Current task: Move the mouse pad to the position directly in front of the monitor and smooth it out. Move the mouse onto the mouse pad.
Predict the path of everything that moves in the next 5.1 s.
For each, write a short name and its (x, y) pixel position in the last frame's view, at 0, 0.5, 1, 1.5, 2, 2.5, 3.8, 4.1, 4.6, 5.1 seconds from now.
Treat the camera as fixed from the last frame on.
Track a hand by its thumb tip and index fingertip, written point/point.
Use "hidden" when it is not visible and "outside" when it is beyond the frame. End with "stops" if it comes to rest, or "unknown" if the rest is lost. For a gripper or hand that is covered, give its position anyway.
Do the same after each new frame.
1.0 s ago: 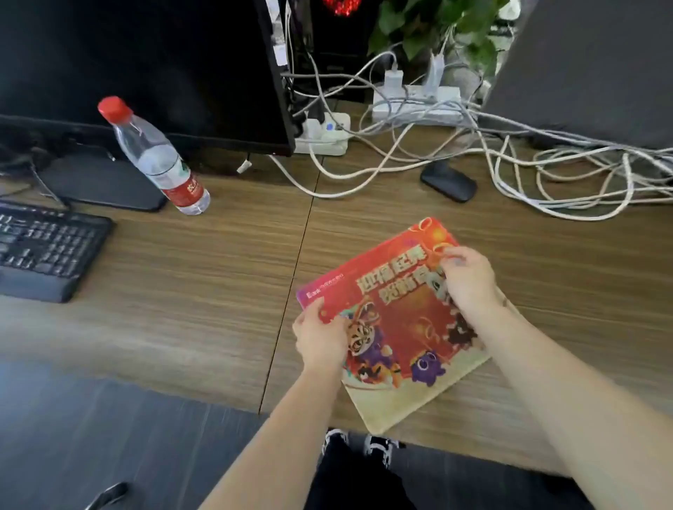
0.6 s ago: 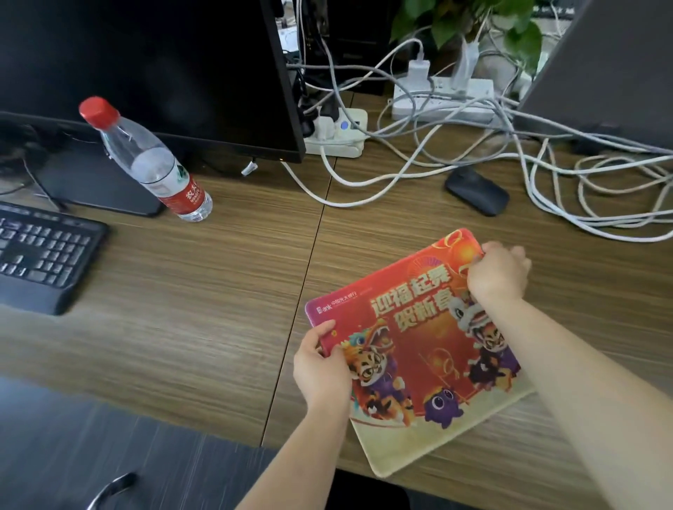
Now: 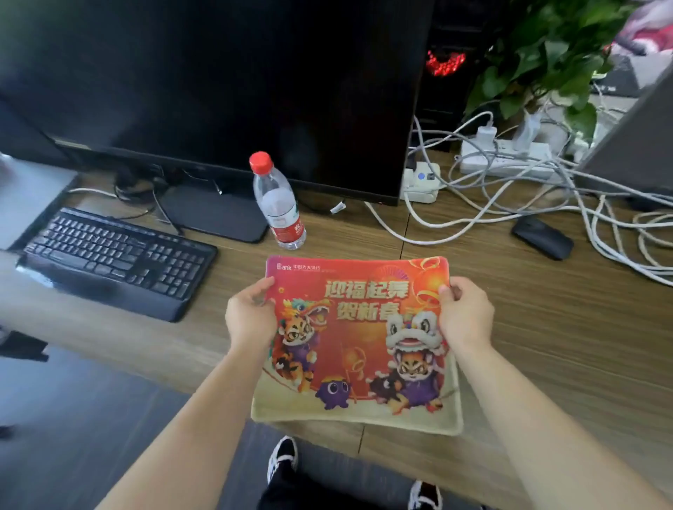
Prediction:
red festive mouse pad: (357, 342) (293, 331) (291, 327) (303, 329) (294, 326) stops
black wireless mouse: (543, 237) (543, 237) (543, 237) (543, 237) (543, 237) (543, 237) (544, 235) (535, 235) (467, 281) (294, 306)
left hand: (267, 300)/(271, 276) (222, 282)/(235, 263) (259, 279)/(272, 257) (278, 281)/(284, 256) (264, 346)/(274, 325) (236, 333)/(244, 306) (502, 261)/(516, 258) (494, 261)/(509, 258) (410, 277)/(423, 273) (279, 259)/(293, 259)
right hand: (445, 284)/(440, 283) (372, 294)/(374, 295) (322, 285)/(341, 265) (335, 293)/(362, 274) (275, 345)/(299, 322) (315, 355)/(347, 335) (540, 250)/(553, 229) (526, 243)/(538, 218) (449, 277)/(469, 251) (279, 298)/(313, 282)

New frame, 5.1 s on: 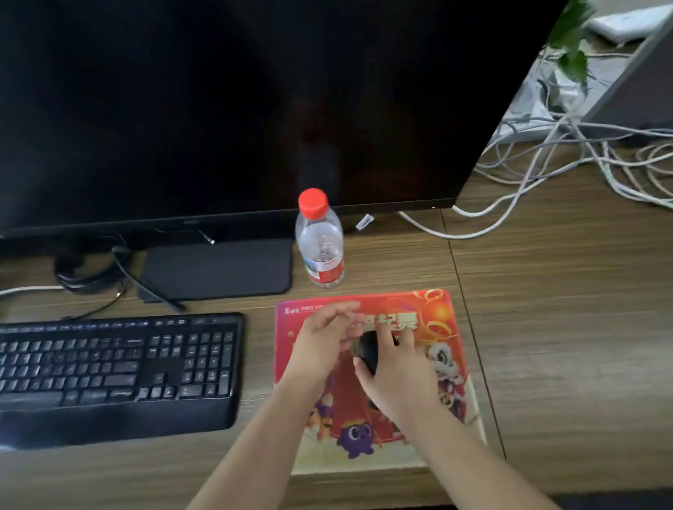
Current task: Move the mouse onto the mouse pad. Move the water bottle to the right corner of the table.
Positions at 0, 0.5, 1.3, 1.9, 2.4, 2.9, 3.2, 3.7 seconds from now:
clear water bottle with red cap: (320, 242) (320, 242) (335, 252) (625, 349) outside outside outside outside
left hand: (350, 312)/(364, 305) (311, 331)/(324, 323) (282, 327)/(296, 319) (527, 325)/(548, 322) outside outside outside outside
right hand: (357, 355)/(382, 320) (338, 371)/(370, 342) (310, 271)/(343, 240) (566, 360)/(626, 333) outside outside outside outside

